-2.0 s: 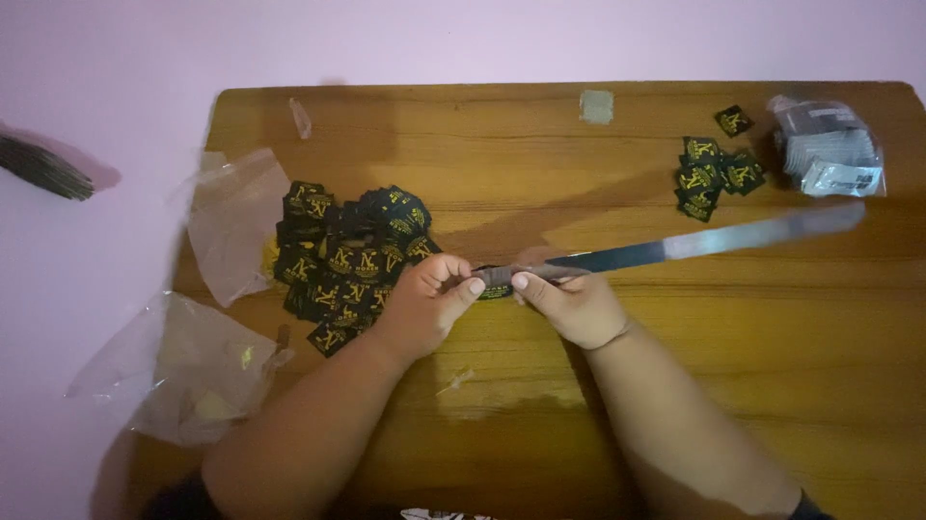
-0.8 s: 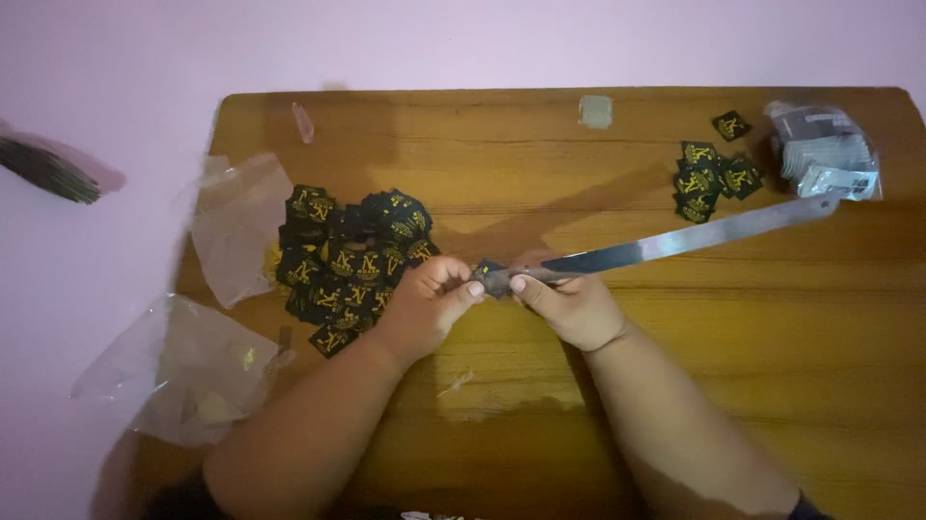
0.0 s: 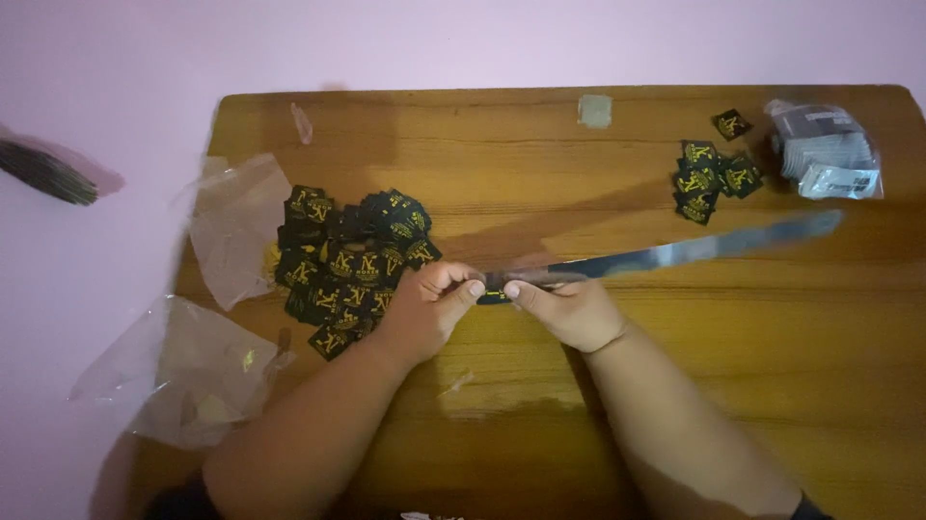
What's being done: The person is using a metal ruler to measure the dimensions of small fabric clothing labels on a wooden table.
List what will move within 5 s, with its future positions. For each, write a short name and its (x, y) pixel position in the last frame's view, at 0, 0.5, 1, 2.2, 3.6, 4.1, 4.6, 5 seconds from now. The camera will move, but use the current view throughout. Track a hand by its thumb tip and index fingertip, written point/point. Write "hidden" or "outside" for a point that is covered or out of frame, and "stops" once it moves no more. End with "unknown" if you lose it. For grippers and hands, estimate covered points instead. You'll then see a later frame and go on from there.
long metal ruler: (663, 256) (653, 249) (654, 234) (626, 253) (651, 250) (658, 243) (650, 242) (638, 254)
black and gold fabric label: (491, 289) (494, 288) (492, 297) (483, 268) (491, 286) (491, 295) (496, 292) (467, 260)
left hand: (480, 282)/(482, 284) (477, 286)/(477, 287) (481, 297)/(487, 279) (461, 271)/(461, 267) (475, 284)/(478, 277) (470, 278)/(480, 274) (478, 285)/(482, 278) (451, 266)/(449, 260)
right hand: (510, 285)/(509, 288) (521, 280)/(518, 293) (509, 289)/(504, 293) (519, 278)/(505, 260) (518, 280)/(516, 300) (512, 279)/(510, 289) (511, 278)/(509, 286) (529, 272)/(522, 287)

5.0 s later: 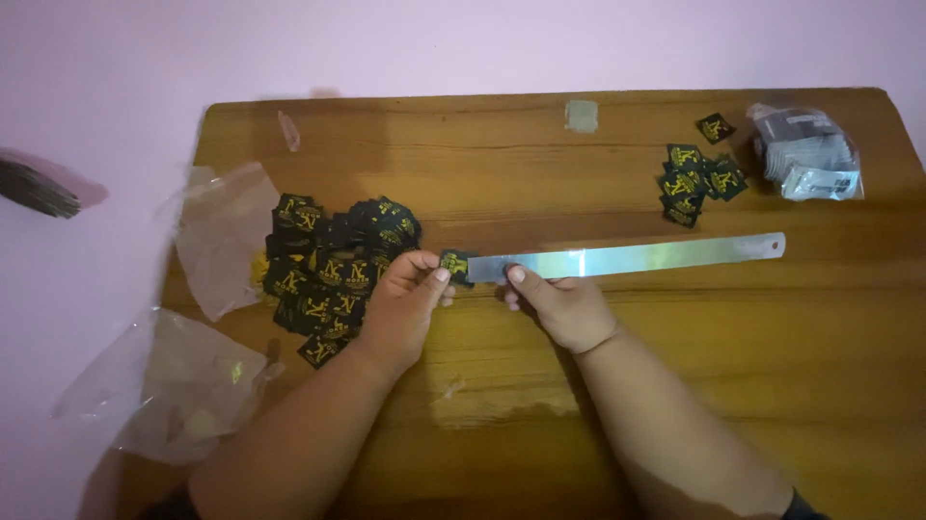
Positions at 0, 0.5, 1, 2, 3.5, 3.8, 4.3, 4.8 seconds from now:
long metal ruler: (627, 259) (612, 260) (632, 255) (646, 262) (642, 262) (638, 258) (647, 262) (637, 254)
black and gold fabric label: (457, 267) (476, 279) (486, 290) (482, 290) stops
left hand: (442, 273)/(439, 267) (463, 288)/(465, 282) (466, 297)/(468, 290) (459, 291)/(462, 277) (466, 295)/(460, 292) (465, 293)/(466, 284) stops
right hand: (519, 279)/(512, 293) (510, 276)/(493, 275) (511, 282)/(508, 297) (509, 286)/(506, 305) (507, 280)/(503, 300) (508, 286)/(504, 303) (508, 290)/(506, 307) (506, 285)/(501, 299)

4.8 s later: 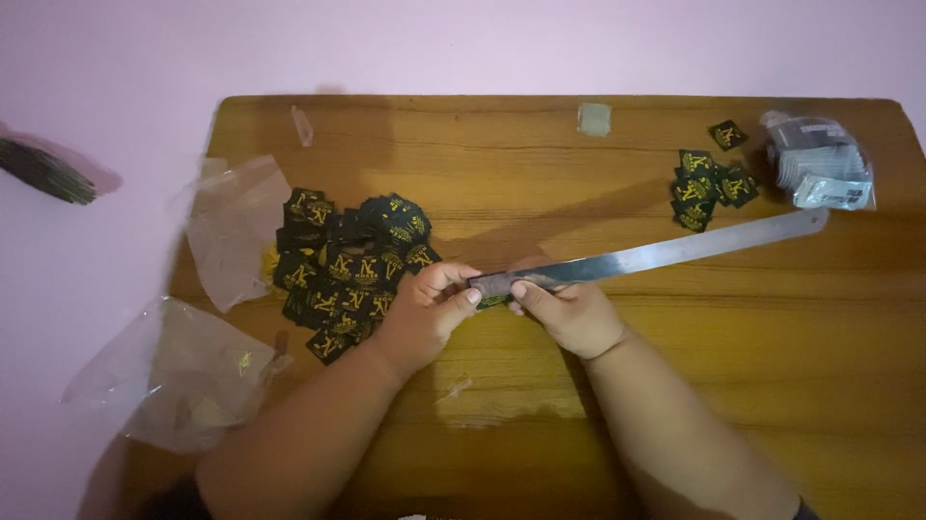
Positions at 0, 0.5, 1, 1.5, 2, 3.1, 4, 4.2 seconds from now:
long metal ruler: (650, 256) (635, 258) (643, 256) (657, 253) (630, 292) (622, 318) stops
black and gold fabric label: (489, 293) (488, 288) (495, 287) (494, 295) (467, 271) (679, 190) stops
left hand: (478, 294)/(476, 277) (469, 284)/(474, 274) (472, 287)/(482, 284) (481, 292)/(484, 286) (462, 267)/(455, 259) (490, 318)/(494, 309) (418, 258)/(416, 250) (430, 260)/(430, 249)
right hand: (517, 283)/(512, 298) (521, 279)/(511, 296) (519, 277)/(512, 290) (521, 288)/(515, 293) (579, 238)/(540, 258) (554, 299)/(563, 268) (600, 323)/(596, 279) (607, 326)/(600, 287)

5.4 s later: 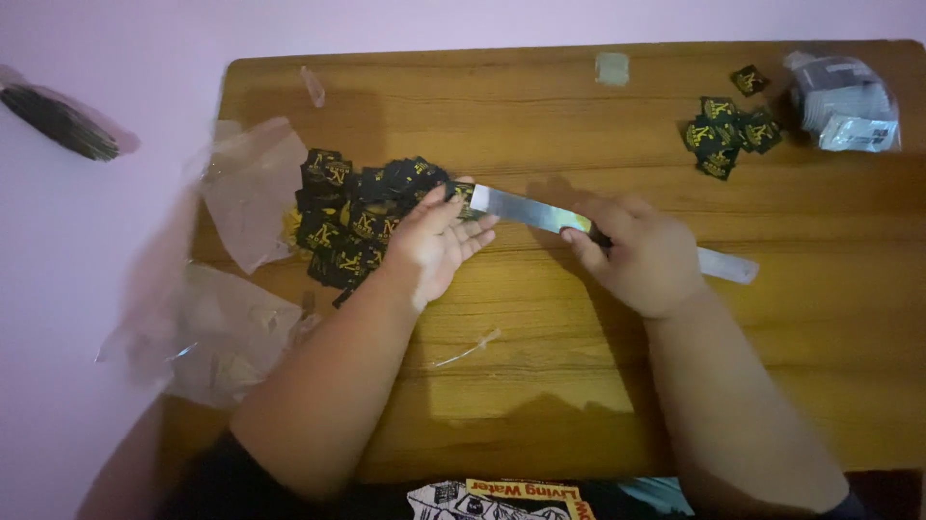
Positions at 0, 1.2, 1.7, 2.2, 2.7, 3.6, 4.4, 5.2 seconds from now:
long metal ruler: (613, 234) (696, 271) (670, 236) (686, 232) (681, 226) (671, 220) (665, 223) (678, 234)
black and gold fabric label: (463, 198) (505, 249) (521, 248) (525, 246) (528, 249) stops
left hand: (460, 199)/(463, 188) (515, 247)/(524, 231) (504, 241)/(516, 224) (507, 245)/(518, 227) (509, 244)/(520, 231) (504, 248)/(514, 239) (510, 248)/(514, 223) (507, 249)/(514, 241)
right hand: (568, 229)/(572, 200) (539, 241)/(520, 227) (554, 238)/(536, 230) (556, 243)/(545, 246) (545, 244)/(545, 248) (550, 235)/(555, 253) (548, 243)/(534, 240) (555, 250)/(550, 245)

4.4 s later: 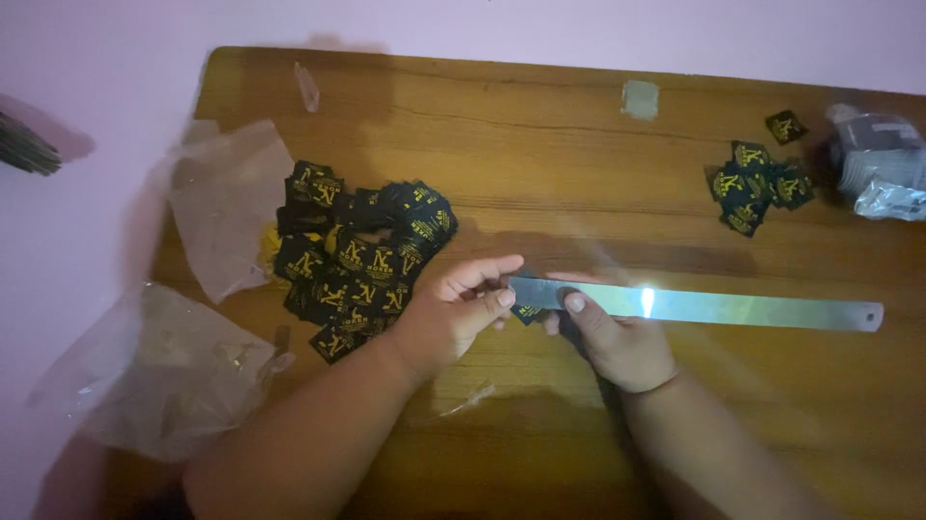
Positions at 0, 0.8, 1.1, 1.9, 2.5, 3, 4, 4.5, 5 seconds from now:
long metal ruler: (696, 306) (706, 313) (708, 314) (710, 315) (688, 317) (693, 323) (706, 319) (713, 313) (721, 328)
left hand: (514, 300)/(519, 269) (510, 301)/(518, 291) (512, 300)/(517, 291) (510, 300)/(509, 282) (503, 282)/(504, 271) (503, 287)/(511, 275) (508, 295)/(522, 283) (511, 300)/(518, 290) (514, 303)/(517, 294)
right hand: (558, 308)/(542, 301) (563, 310)/(559, 301) (555, 301)/(549, 308) (546, 300)/(540, 307) (561, 294)/(545, 307) (554, 302)/(539, 329) (548, 306)/(552, 328) (556, 314)/(548, 311) (552, 302)/(550, 300)

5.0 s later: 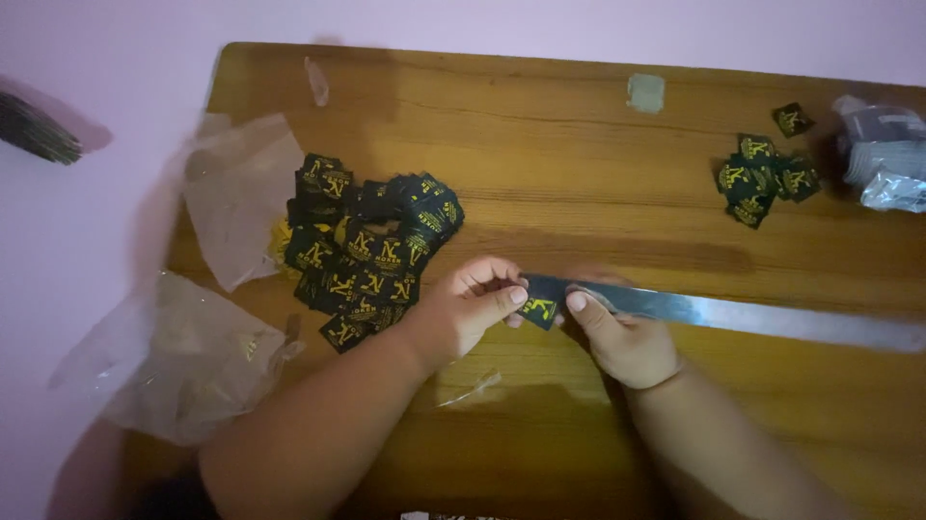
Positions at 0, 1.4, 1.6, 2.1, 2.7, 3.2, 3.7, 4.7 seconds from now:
long metal ruler: (726, 316) (731, 323) (728, 318) (736, 314) (722, 305) (728, 318) (720, 304) (814, 282)
left hand: (521, 294)/(523, 285) (523, 289)/(521, 273) (525, 292)/(525, 277) (526, 296)/(528, 280) (523, 298)/(520, 287) (525, 299)/(518, 287) (527, 308)/(520, 291) (549, 361)/(547, 345)
right hand: (559, 293)/(556, 290) (561, 305)/(558, 303) (554, 300)/(553, 295) (566, 288)/(554, 308) (554, 304)/(548, 300) (557, 296)/(556, 296) (565, 299)/(564, 289) (670, 237)/(674, 240)

